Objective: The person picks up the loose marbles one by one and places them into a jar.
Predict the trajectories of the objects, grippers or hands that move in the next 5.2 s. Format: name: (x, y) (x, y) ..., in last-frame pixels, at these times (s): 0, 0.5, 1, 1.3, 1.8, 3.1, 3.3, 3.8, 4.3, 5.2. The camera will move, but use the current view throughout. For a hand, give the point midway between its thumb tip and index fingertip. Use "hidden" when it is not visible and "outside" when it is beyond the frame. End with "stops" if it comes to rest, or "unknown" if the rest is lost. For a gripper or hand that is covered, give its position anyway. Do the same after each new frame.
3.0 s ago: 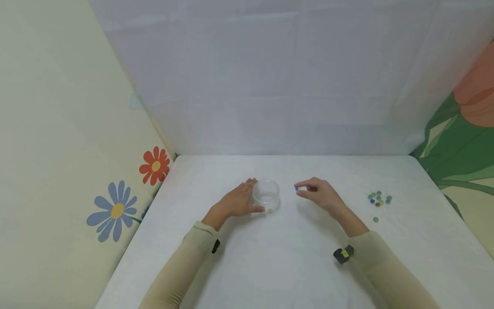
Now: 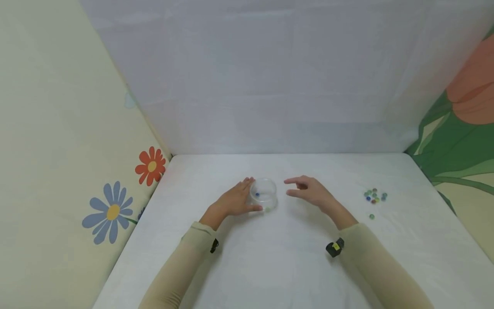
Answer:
green glass marble: (372, 216) (372, 216) (372, 216) (372, 216) (372, 216) (372, 216) (372, 216) (372, 216) (371, 216) (360, 210)
right hand: (277, 187) (294, 189) (320, 197) (332, 202) (351, 207) (362, 218) (362, 219) (362, 218) (363, 218) (351, 211)

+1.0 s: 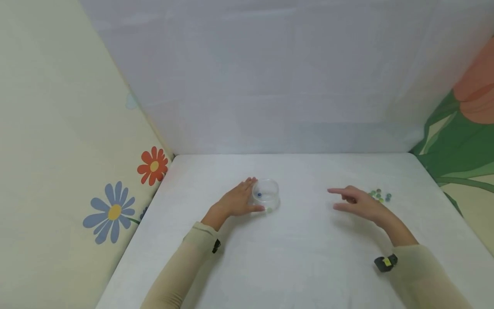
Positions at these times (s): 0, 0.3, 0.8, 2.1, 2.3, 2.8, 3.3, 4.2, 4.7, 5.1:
green glass marble: (376, 217) (376, 217) (376, 217) (376, 217) (376, 217) (376, 217) (375, 217) (363, 211) (355, 207) (349, 205)
right hand: (323, 198) (335, 203) (354, 208) (366, 219) (366, 220) (366, 219) (366, 219) (354, 212) (345, 208) (339, 205)

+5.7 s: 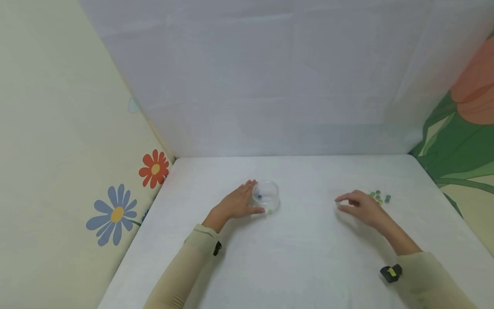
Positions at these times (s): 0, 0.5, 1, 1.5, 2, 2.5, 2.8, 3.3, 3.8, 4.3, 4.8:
green glass marble: (338, 203) (328, 201) (318, 198) (309, 197) (298, 194) (289, 191) (283, 190) (275, 189) (269, 189) (267, 192) (264, 195)
right hand: (329, 203) (319, 200) (309, 197) (301, 196) (290, 194) (280, 191) (274, 190) (265, 189) (260, 189) stops

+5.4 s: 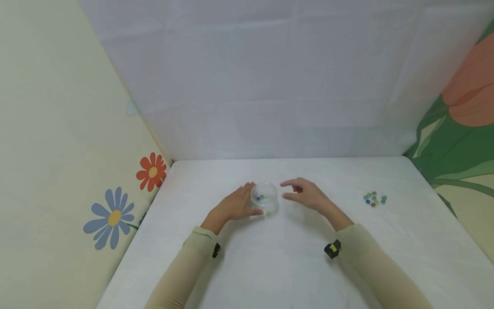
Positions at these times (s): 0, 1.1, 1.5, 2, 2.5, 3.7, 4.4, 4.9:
right hand: (274, 190) (302, 195) (315, 196) (333, 197) (349, 199) (376, 198) (378, 200) (379, 200)

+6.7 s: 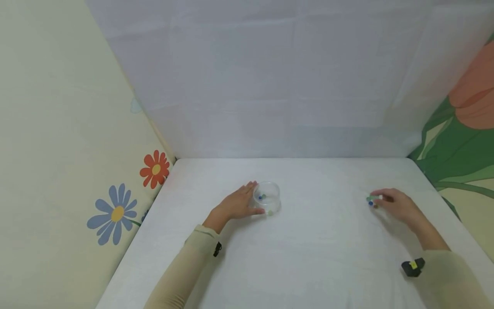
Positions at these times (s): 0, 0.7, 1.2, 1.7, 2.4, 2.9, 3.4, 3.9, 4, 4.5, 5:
teal glass marble: (373, 197) (359, 199) (347, 199) (336, 198) (317, 194) (305, 191) (289, 189) (274, 190) (273, 191) (274, 193) (275, 196)
right hand: (364, 197) (349, 199) (337, 198) (326, 197) (308, 194) (296, 191) (280, 190) (266, 190) (264, 190) (264, 190) (275, 189)

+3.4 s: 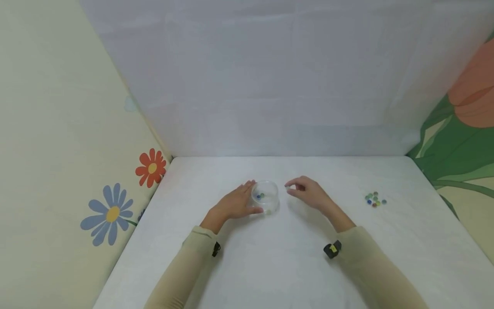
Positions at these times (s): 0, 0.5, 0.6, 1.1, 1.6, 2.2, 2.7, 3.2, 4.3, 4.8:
teal glass marble: (288, 188) (273, 189) (271, 190) (272, 192) stops
right hand: (279, 188) (264, 189) (263, 189) (262, 189) (274, 188) (306, 189) (334, 190) (350, 194) (378, 200) (377, 201)

